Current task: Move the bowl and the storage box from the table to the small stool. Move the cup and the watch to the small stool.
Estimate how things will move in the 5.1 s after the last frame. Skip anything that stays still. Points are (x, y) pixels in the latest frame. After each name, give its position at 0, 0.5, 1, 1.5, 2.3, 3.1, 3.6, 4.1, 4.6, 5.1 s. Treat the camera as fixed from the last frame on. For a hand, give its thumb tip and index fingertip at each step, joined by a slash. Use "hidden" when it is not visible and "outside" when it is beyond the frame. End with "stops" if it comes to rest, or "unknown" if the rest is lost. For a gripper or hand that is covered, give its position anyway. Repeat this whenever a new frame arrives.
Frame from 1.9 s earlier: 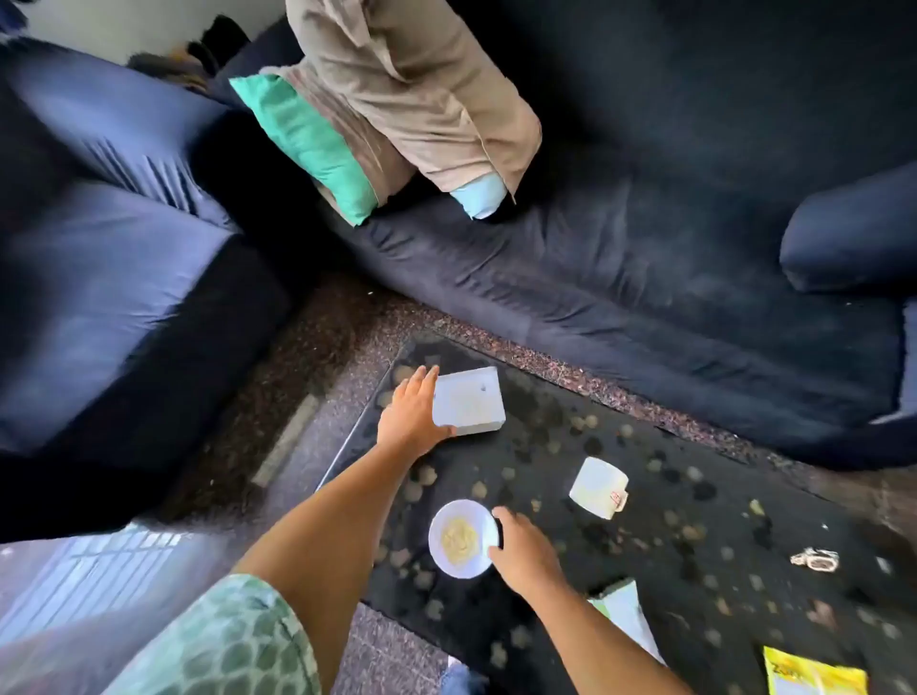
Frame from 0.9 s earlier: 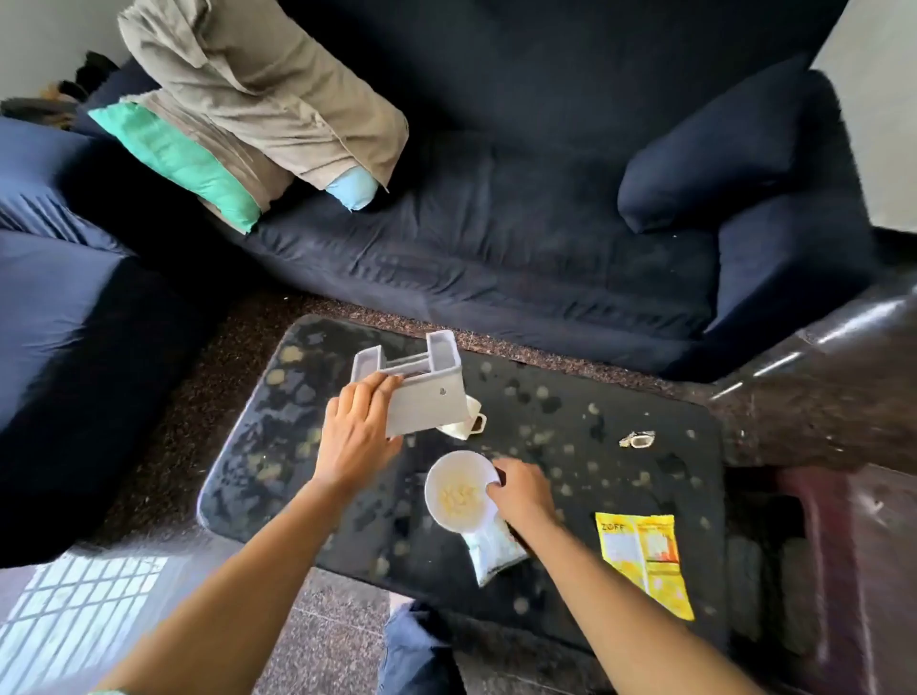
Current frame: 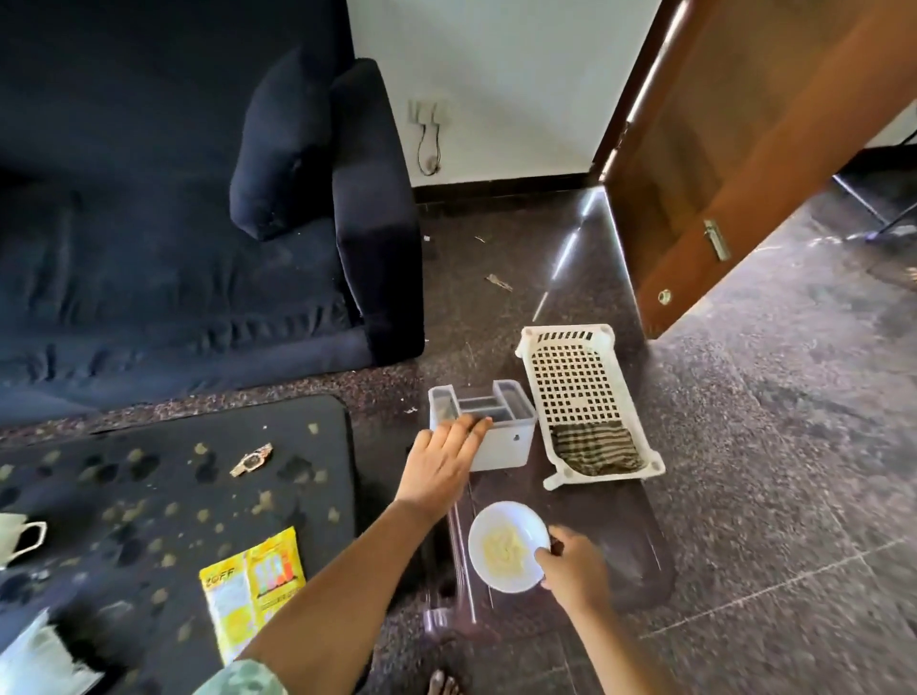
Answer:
white bowl with food residue: (509, 546) (516, 536) (514, 516) (512, 487) stops
grey plastic storage box: (484, 426) (504, 422) (506, 423) (506, 415) (496, 413) stops
white cup with handle: (13, 539) (13, 539) (13, 539) (13, 539) (13, 539) (8, 529) (118, 540) (486, 597) (507, 560) (507, 561)
gold wristwatch: (252, 460) (252, 460) (252, 460) (252, 460) (252, 460) (238, 466) (253, 507) (540, 591) (548, 566) (542, 557)
left hand: (460, 480)/(478, 421) (497, 472)/(504, 431) (489, 456)/(471, 374) (488, 455)/(466, 370) outside (8, 541)/outside (132, 570)/(82, 524) (501, 646)/(483, 574) (507, 602)/(512, 528) (522, 602)/(497, 532)
right hand: (540, 558)/(534, 547) (542, 553)/(544, 552) (543, 539)/(539, 539) (526, 505)/(529, 506) (252, 601)/(262, 579) (247, 459)/(250, 449) (252, 487)/(255, 485) (528, 575)/(527, 575) (544, 552)/(544, 558) (546, 552)/(550, 554)

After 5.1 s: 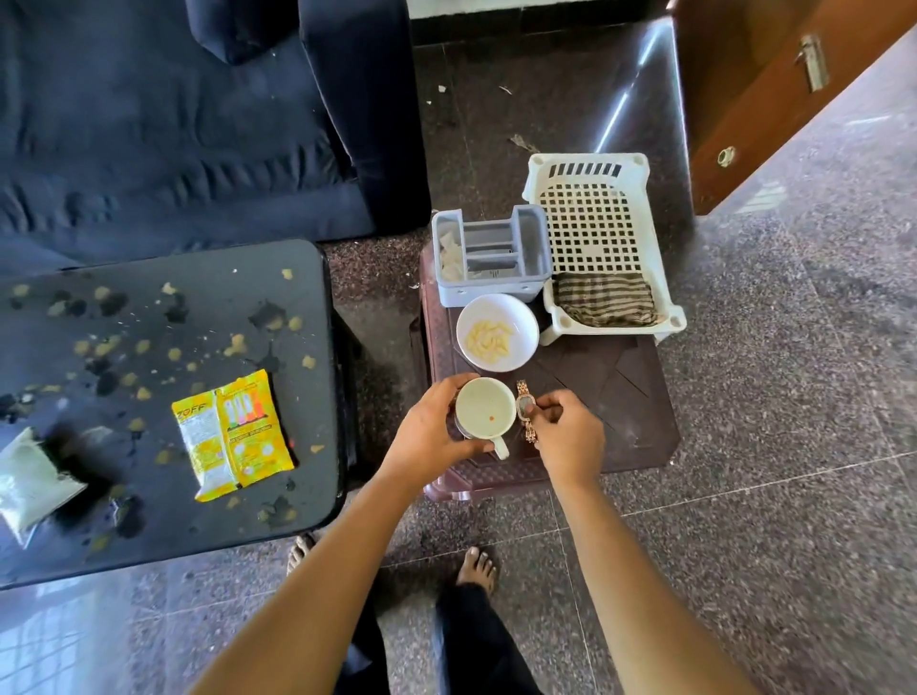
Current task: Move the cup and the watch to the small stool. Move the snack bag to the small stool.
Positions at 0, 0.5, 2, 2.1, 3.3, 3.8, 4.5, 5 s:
yellow snack bag: (232, 434) (232, 434) (234, 438) (229, 436) (592, 403) (587, 397) (593, 426) (593, 426)
green and white snack bag: (32, 484) (32, 484) (31, 482) (20, 484) (483, 388) (515, 386) (608, 391) (607, 394)
left hand: (495, 448)/(475, 379) (466, 446)/(442, 375) (31, 475)/outside (23, 476)/outside (507, 370)/(467, 359) (539, 370)/(504, 356) (603, 385)/(593, 375) (591, 384)/(580, 342)
right hand: (531, 405)/(535, 407) (545, 382)/(545, 381) (205, 443)/(240, 425) (195, 446)/(221, 424) (596, 469)/(587, 407) (593, 407)/(598, 371) (634, 386)/(666, 349) (619, 386)/(666, 339)

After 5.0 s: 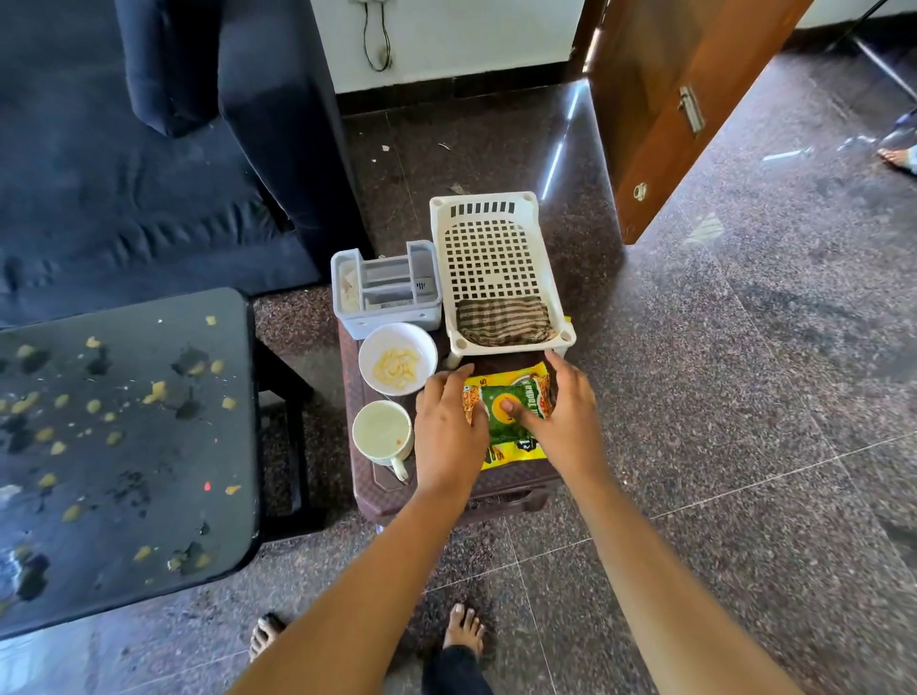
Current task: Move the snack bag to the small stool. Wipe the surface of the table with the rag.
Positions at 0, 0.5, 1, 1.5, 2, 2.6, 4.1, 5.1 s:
brown checked rag: (503, 321) (489, 319) (499, 320) (294, 355) (93, 450) (188, 346) (213, 310) (196, 318)
left hand: (477, 399)/(466, 361) (476, 373)/(479, 332) (476, 372)/(475, 331) (258, 361)/(319, 355) (71, 442)/(101, 429) (115, 345)/(119, 319) (150, 351)/(137, 313) (148, 351)/(133, 313)
right hand: (504, 400)/(549, 353) (510, 326)/(507, 290) (504, 322)/(513, 299) (288, 351)/(297, 325) (58, 439)/(110, 421) (182, 331)/(212, 313) (188, 310)/(208, 282) (170, 329)/(178, 298)

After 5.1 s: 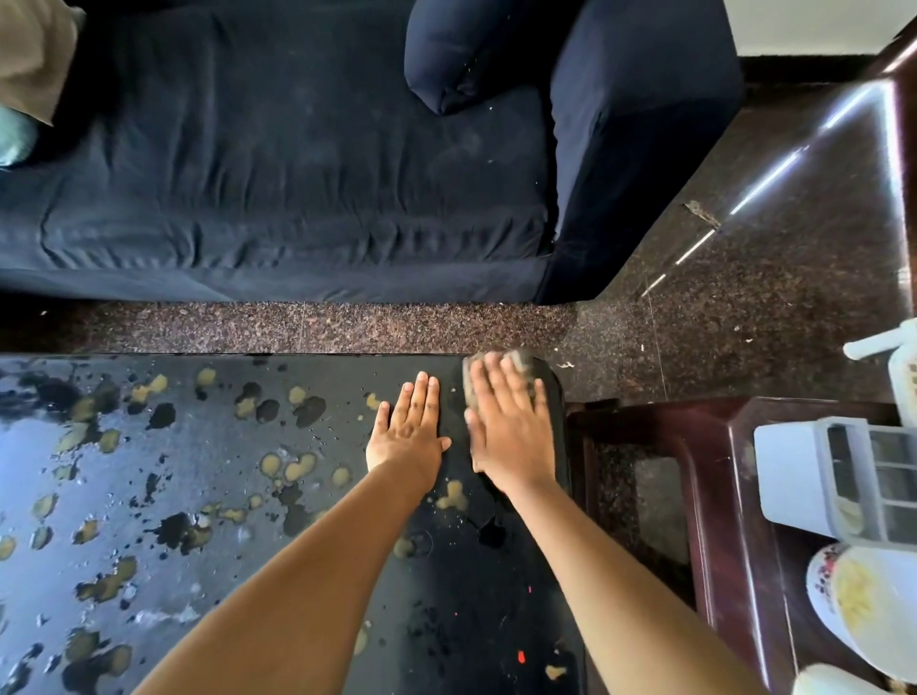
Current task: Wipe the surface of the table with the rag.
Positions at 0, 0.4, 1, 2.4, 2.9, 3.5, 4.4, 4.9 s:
brown checked rag: (502, 398) (515, 390) (497, 404) (503, 553) (525, 568) (496, 557) (492, 619) (513, 692)
left hand: (441, 429)/(427, 374) (441, 429)/(427, 375) (442, 430)/(428, 374) (426, 588)/(422, 523) (449, 670)/(438, 596) (438, 654)/(425, 582) (432, 646)/(417, 578) (430, 647)/(415, 578)
right hand: (473, 410)/(481, 365) (486, 391)/(503, 349) (474, 423)/(473, 378) (488, 577)/(478, 520) (502, 583)/(504, 522) (464, 569)/(476, 513) (465, 653)/(466, 589) outside/(481, 662)

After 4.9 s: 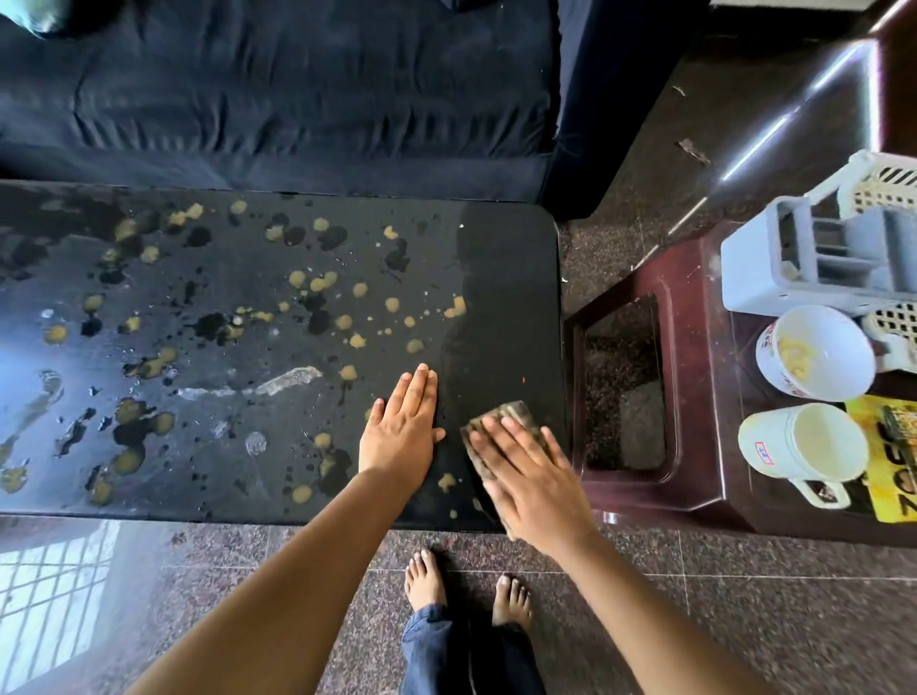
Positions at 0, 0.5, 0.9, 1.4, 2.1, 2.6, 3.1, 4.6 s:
brown checked rag: (506, 451) (540, 477) (486, 492) (478, 500) (475, 493) (519, 432) (472, 237) (419, 240)
left hand: (436, 418)/(425, 363) (437, 419)/(424, 364) (432, 419)/(416, 365) (402, 426)/(392, 375) (404, 428)/(396, 372) (407, 391)/(398, 368) (376, 242)/(364, 206) (374, 263)/(358, 203)
right hand: (491, 478)/(480, 429) (520, 496)/(518, 447) (470, 529)/(458, 481) (492, 536)/(453, 503) (461, 515)/(456, 477) (518, 446)/(506, 404) (446, 239)/(457, 203) (403, 265)/(392, 233)

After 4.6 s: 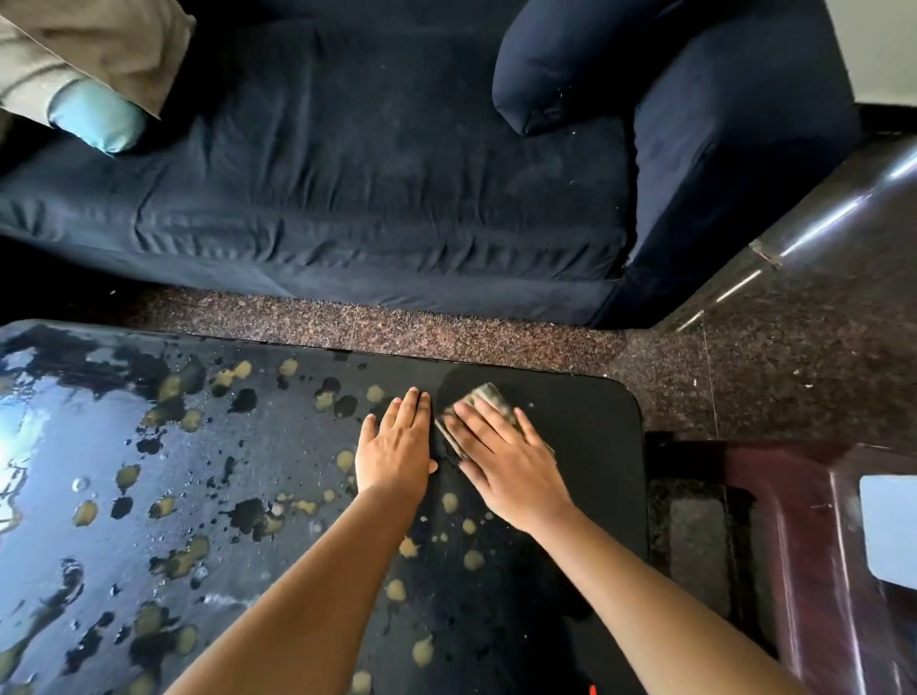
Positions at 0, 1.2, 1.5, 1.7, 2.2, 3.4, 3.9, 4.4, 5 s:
brown checked rag: (484, 427) (493, 459) (506, 478) (458, 530) (489, 530) (491, 572) (464, 615) (436, 664) (453, 682)
left hand: (432, 448)/(418, 379) (435, 451)/(418, 383) (387, 510)/(379, 446) (352, 559)/(340, 495) (340, 670)/(341, 588) (344, 614)/(344, 547) stops
right hand: (466, 458)/(454, 414) (460, 487)/(462, 437) (480, 498)/(482, 448) (443, 573)/(428, 518) (474, 561)/(468, 505) (468, 594)/(474, 539) (429, 645)/(436, 585) outside/(403, 655) outside/(429, 637)

